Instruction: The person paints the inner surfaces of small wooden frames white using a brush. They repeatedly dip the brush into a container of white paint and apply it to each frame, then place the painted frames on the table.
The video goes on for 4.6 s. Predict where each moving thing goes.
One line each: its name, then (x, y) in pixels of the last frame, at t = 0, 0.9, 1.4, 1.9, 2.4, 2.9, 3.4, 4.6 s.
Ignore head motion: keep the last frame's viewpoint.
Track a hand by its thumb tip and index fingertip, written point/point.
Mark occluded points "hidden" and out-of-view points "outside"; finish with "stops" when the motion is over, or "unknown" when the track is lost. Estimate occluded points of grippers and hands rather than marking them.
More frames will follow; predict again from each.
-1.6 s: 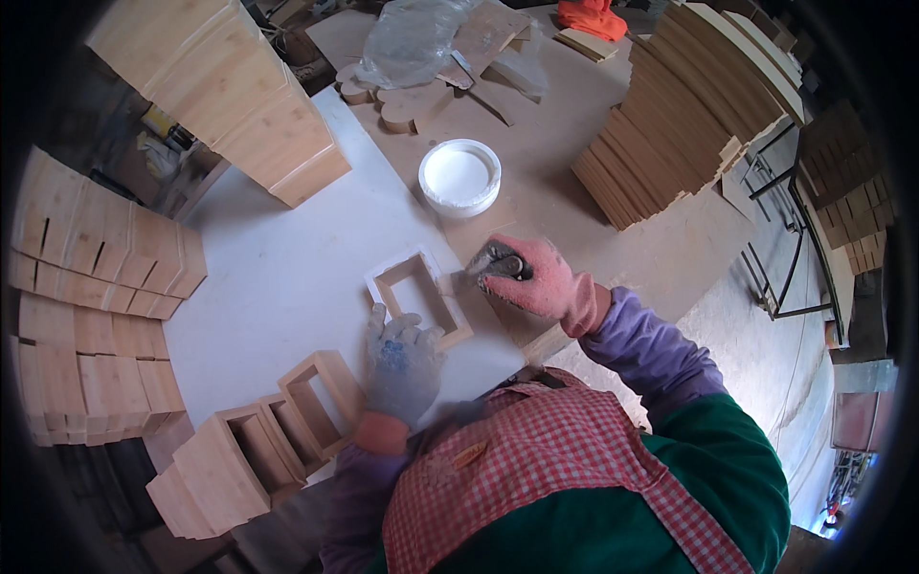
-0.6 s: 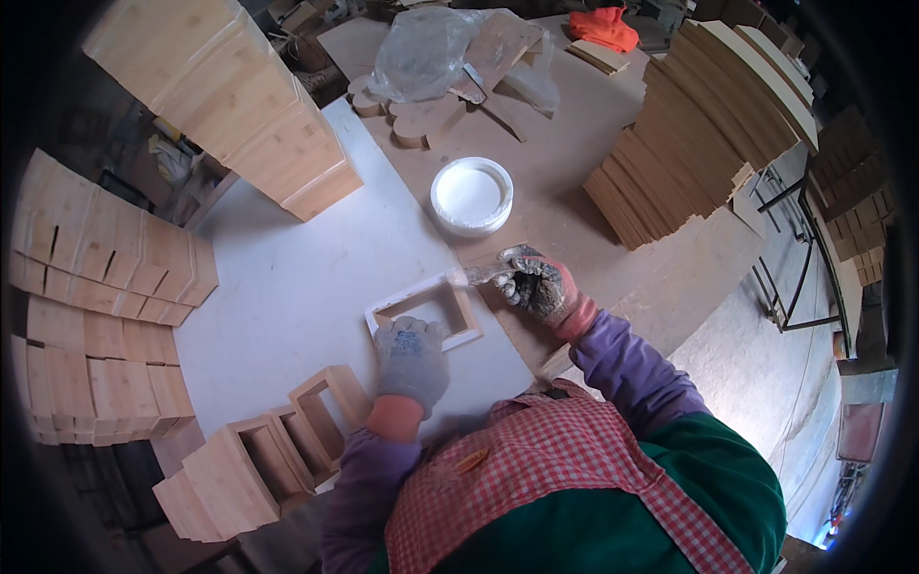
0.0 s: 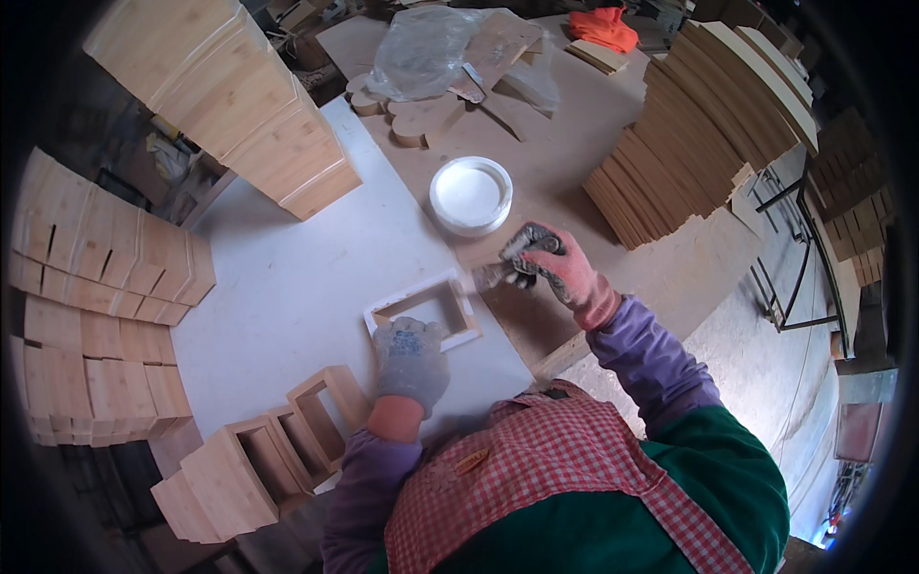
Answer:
paint brush: (500, 270) (500, 288) (476, 231) (417, 203) (502, 184) (495, 181) (491, 194) (465, 260)
small wooden frame: (422, 317) (423, 316) (422, 318) (347, 295) (272, 268) stops
small wooden frame: (330, 412) (330, 412) (330, 412) (330, 412) (330, 412) (374, 369) (408, 344) (424, 327)
left hand: (442, 351)/(439, 335) (442, 350)/(440, 335) (450, 350)/(446, 335) (369, 311)/(363, 299) (309, 329)/(267, 297) (404, 383)/(365, 341) (401, 358)/(358, 318) (413, 337)/(374, 295)
right hand: (519, 257)/(505, 253) (511, 280)/(501, 275) (483, 223)/(476, 205) (448, 201)/(440, 183) (509, 186)/(505, 175) (502, 183)/(505, 177) (510, 170)/(508, 177) (482, 250)/(473, 244)

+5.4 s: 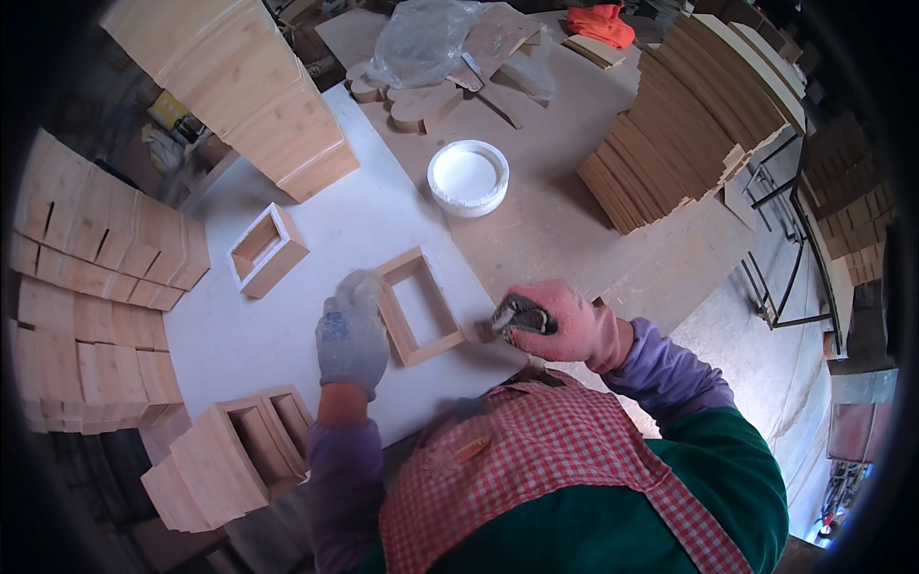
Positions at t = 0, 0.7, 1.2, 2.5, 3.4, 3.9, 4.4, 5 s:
paint brush: (503, 321) (483, 258) (502, 263) (494, 160) (495, 172) (460, 233) (455, 219) (483, 267)
small wooden frame: (416, 306) (416, 301) (417, 301) (396, 321) (418, 296) stops
left hand: (384, 319)/(382, 283) (441, 339)/(433, 321) (441, 337)/(433, 320) (441, 328)/(414, 320) (442, 351)/(436, 331) stops
right hand: (517, 336)/(506, 321) (517, 253)/(502, 246) (524, 250)/(511, 247) (500, 162)/(496, 153) (510, 151)/(506, 159) (490, 207)/(477, 210) (473, 211)/(463, 201) (493, 284)/(486, 274)

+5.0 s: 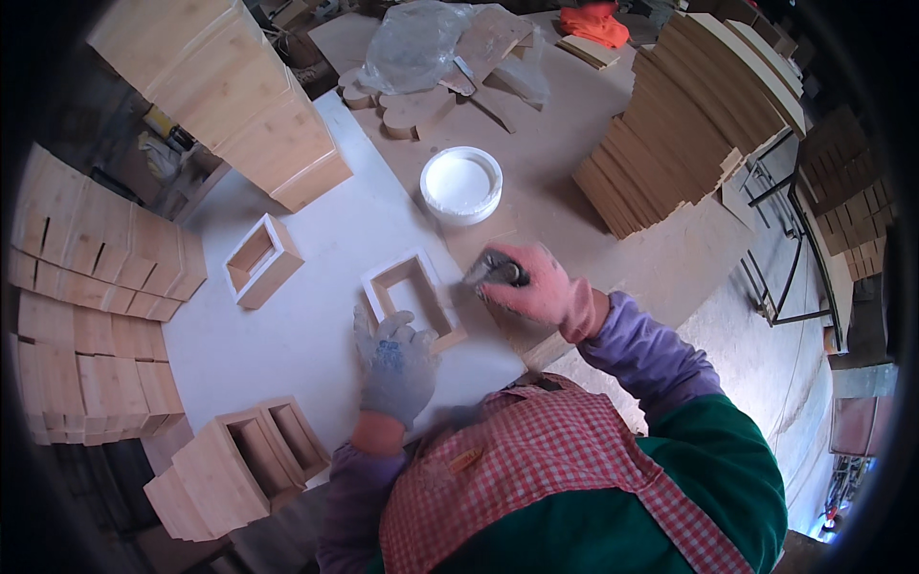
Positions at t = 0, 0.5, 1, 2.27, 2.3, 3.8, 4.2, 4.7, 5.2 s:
paint brush: (477, 277) (504, 316) (466, 260) (495, 322) (493, 317) (473, 188) (488, 178) (495, 171) (486, 184)
small wooden frame: (414, 301) (407, 303) (402, 311) (402, 310) (402, 310) (347, 203) stops
small wooden frame: (297, 435) (297, 435) (297, 435) (297, 435) (297, 435) (297, 435) (300, 412) (373, 386) (408, 336)
small wooden frame: (257, 456) (257, 456) (257, 456) (257, 456) (257, 456) (257, 456) (261, 436) (316, 407) (310, 402)
left hand: (434, 357)/(427, 337) (446, 350)/(426, 334) (427, 345)/(422, 327) (426, 342)/(424, 326) (427, 342)/(424, 326) (349, 469)/(330, 464) (324, 466)/(308, 458) (389, 443)/(378, 432) (404, 365)/(362, 326)
right hand: (487, 294)/(480, 283) (519, 305)/(510, 288) (501, 249)/(486, 243) (505, 320)/(491, 309) (507, 321)/(491, 311) (517, 170)/(496, 165) (499, 173)/(497, 165) (500, 169)/(504, 162) (502, 161)/(498, 168)

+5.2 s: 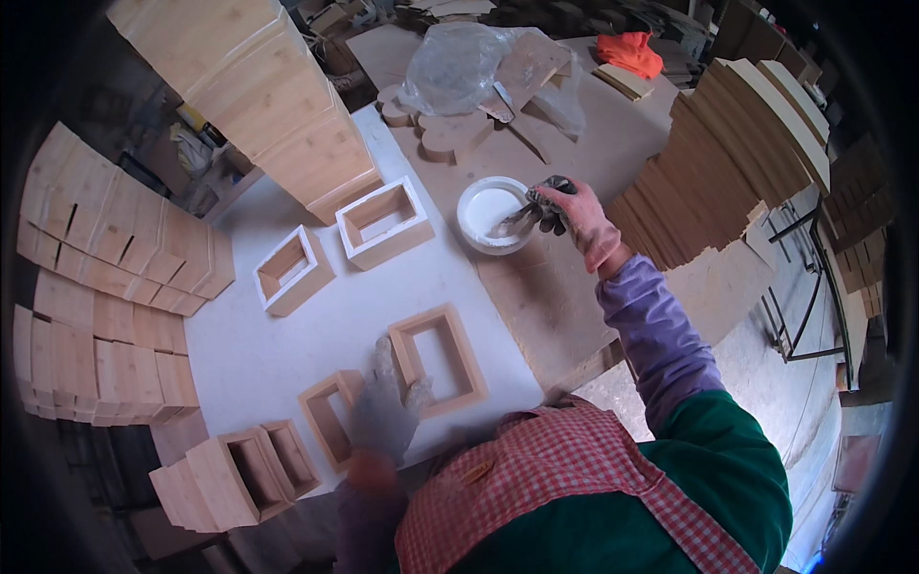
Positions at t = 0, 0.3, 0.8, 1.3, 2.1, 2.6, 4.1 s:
paint brush: (521, 215) (507, 259) (499, 307) (513, 325) (537, 379) (500, 297) (498, 282)
left hand: (428, 386)/(389, 345) (435, 361)/(403, 321) (435, 361)/(403, 321) (434, 362)/(403, 322) (415, 369)/(436, 351) (465, 381)/(460, 358) (466, 378)/(460, 358)
right hand: (538, 194)/(534, 200) (538, 229)/(520, 236) (518, 283)/(505, 289) (524, 331)/(515, 316) (550, 379)/(541, 367) (534, 290)/(519, 283) (506, 283)/(498, 273)

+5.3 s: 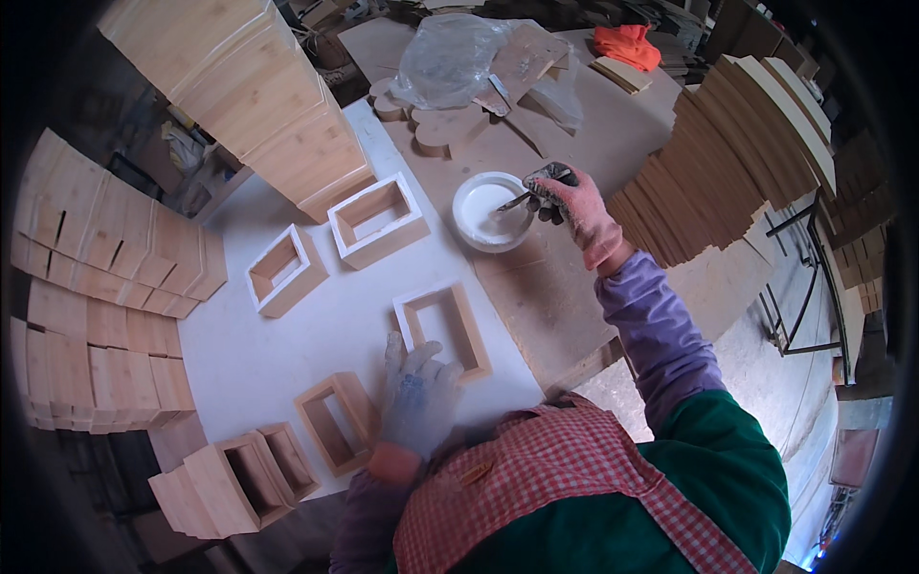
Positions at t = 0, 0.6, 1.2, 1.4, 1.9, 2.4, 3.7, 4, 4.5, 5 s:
paint brush: (518, 201) (488, 276) (483, 262) (511, 317) (524, 371) (532, 298) (522, 321) (531, 353) (492, 227) (519, 203)
small wooden frame: (442, 336) (444, 336) (442, 334) (441, 331) (442, 333) (444, 337) (438, 336) (436, 334) (431, 330) (306, 320)
left hand: (459, 389)/(455, 373) (460, 388)/(455, 371) (456, 388)/(456, 369) (454, 388)/(455, 369) (458, 387)/(457, 360) (422, 362)/(428, 351) (458, 370)/(453, 357) (456, 368)/(453, 357) (445, 367)/(441, 352) (306, 359)/(282, 324)
right hand: (536, 182)/(531, 186) (521, 252)/(505, 251) (506, 253)/(495, 246) (523, 324)/(512, 312) (532, 385)/(523, 370) (573, 281)/(556, 277) (533, 331)/(521, 319) (544, 364)/(531, 355) (515, 206)/(505, 201) (533, 202)/(529, 190)

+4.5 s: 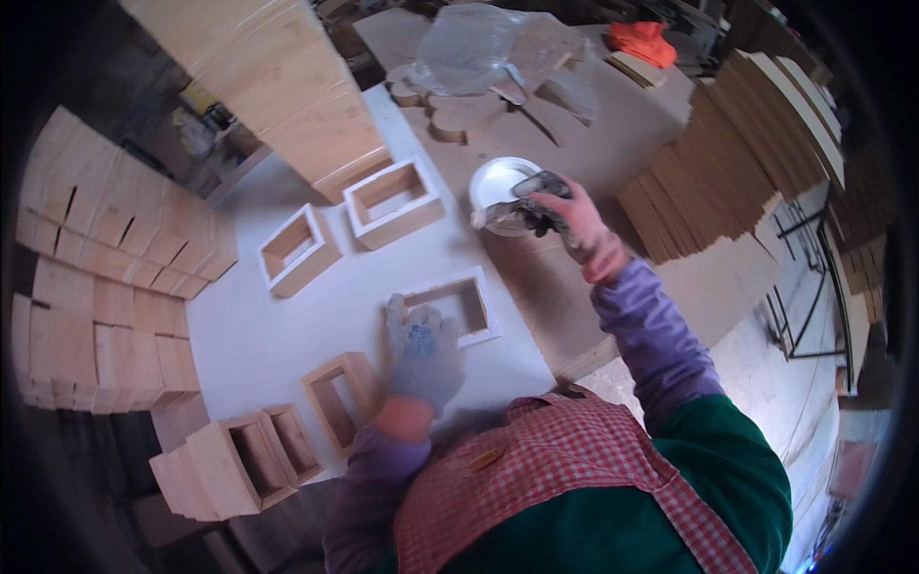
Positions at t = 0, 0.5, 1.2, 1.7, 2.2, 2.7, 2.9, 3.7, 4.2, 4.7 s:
paint brush: (508, 210) (535, 187) (538, 188) (533, 211) (513, 278) (508, 263) (531, 318) (545, 311) (515, 283) (527, 268)
small wooden frame: (444, 311) (317, 299) stops
small wooden frame: (345, 402) (345, 402) (398, 367) (458, 312) (458, 311) (457, 315) (457, 314) (451, 327) (456, 321) (459, 323)
left hand: (456, 349)/(453, 334) (316, 338)/(293, 303) (382, 396)/(346, 361) (437, 327)/(407, 279) (439, 323)/(409, 274) (440, 324)/(409, 274) (439, 322)/(409, 273) (442, 359)/(450, 343) (481, 360)/(475, 340) (480, 359)/(475, 339)
right hand: (532, 190)/(522, 185) (549, 187)/(546, 176) (548, 176)/(549, 173) (554, 190)/(541, 191) (534, 253)/(519, 254) (526, 253)/(516, 248) (540, 324)/(530, 310) (579, 294)/(565, 288) (548, 274)/(536, 266) (548, 260)/(537, 255)

